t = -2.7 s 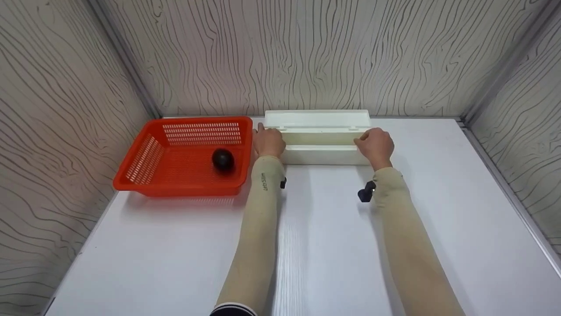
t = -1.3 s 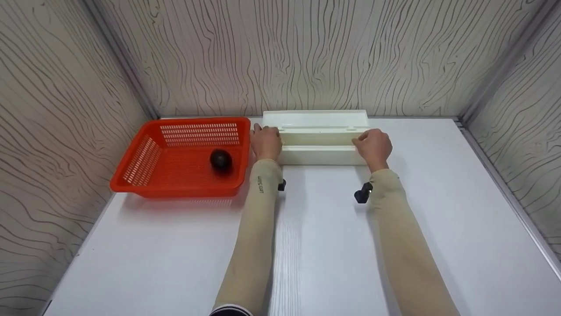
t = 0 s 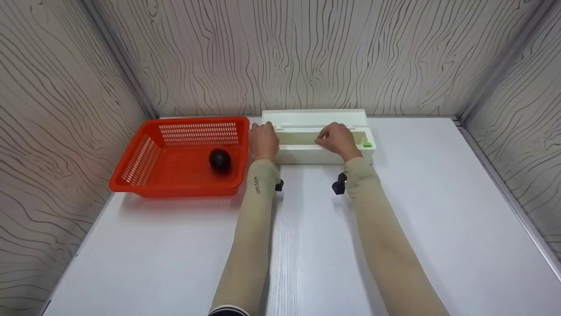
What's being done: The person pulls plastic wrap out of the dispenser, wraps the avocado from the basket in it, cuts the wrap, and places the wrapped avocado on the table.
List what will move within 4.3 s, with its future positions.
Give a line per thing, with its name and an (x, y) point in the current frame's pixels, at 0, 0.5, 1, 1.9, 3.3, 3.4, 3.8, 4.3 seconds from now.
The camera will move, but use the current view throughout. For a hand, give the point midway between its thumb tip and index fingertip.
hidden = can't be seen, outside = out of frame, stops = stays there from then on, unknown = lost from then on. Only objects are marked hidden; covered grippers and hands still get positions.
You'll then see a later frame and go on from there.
left hand: (278, 139) (276, 138) (276, 138) (275, 135) (277, 127) (277, 125) stops
right hand: (324, 148) (340, 147) (351, 147) (351, 142) (360, 133) (360, 132) (362, 130) (369, 130)

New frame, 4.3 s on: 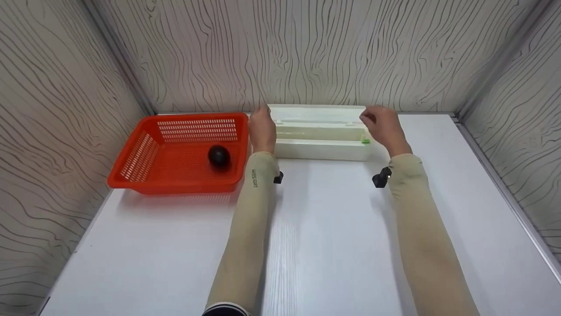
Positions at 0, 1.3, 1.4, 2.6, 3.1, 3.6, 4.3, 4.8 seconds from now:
right hand: (367, 126) (328, 141) (330, 140) (353, 139) (350, 141) (351, 135) (352, 137) (356, 136)

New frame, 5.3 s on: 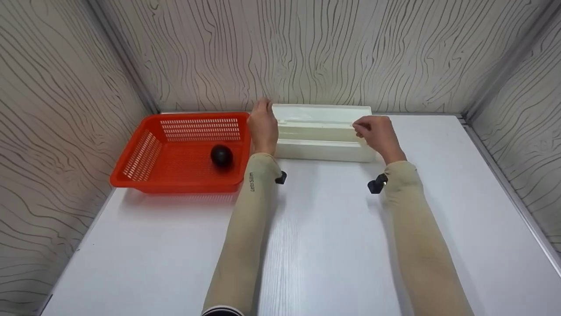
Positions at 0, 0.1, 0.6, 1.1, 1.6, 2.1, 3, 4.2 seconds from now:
clear plastic wrap: (316, 127) (316, 127) (316, 126) (317, 124) (318, 121) (319, 121) (320, 116) (318, 142)
left hand: (279, 111) (279, 111) (279, 109) (279, 109) (279, 110) (278, 109) (276, 103) (272, 155)
right hand: (361, 134) (362, 133) (361, 135) (366, 130) (372, 123) (376, 118) (381, 109) (381, 156)

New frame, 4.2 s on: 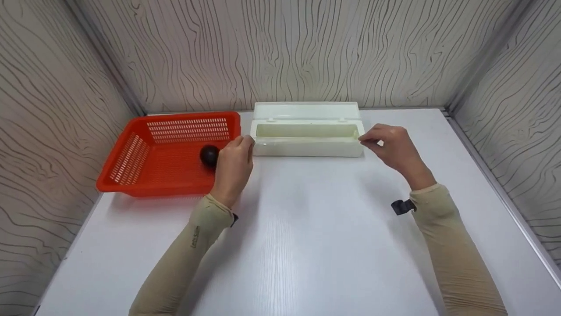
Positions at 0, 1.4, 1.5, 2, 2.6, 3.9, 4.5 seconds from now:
clear plastic wrap: (307, 138) (309, 160) (309, 160) (309, 163) (308, 160) (308, 155) (310, 144)
left hand: (261, 153) (263, 192) (263, 193) (261, 194) (272, 160) (272, 156) (272, 138)
right hand: (369, 150) (362, 182) (361, 182) (366, 168) (360, 155) (363, 147) (363, 137)

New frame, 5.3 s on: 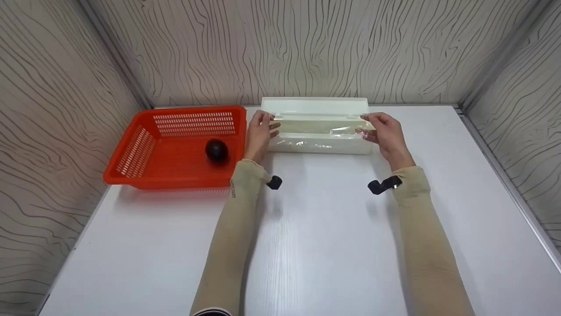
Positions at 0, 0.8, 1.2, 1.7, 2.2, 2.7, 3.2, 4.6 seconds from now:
clear plastic wrap: (317, 134) (318, 121) (319, 117) (320, 129) (319, 161) (318, 182) stops
left hand: (278, 125) (277, 110) (276, 104) (275, 122) (276, 164) (278, 197) (277, 206) (278, 155)
right hand: (373, 125) (375, 111) (381, 106) (385, 120) (381, 157) (380, 182) (376, 197) (364, 154)

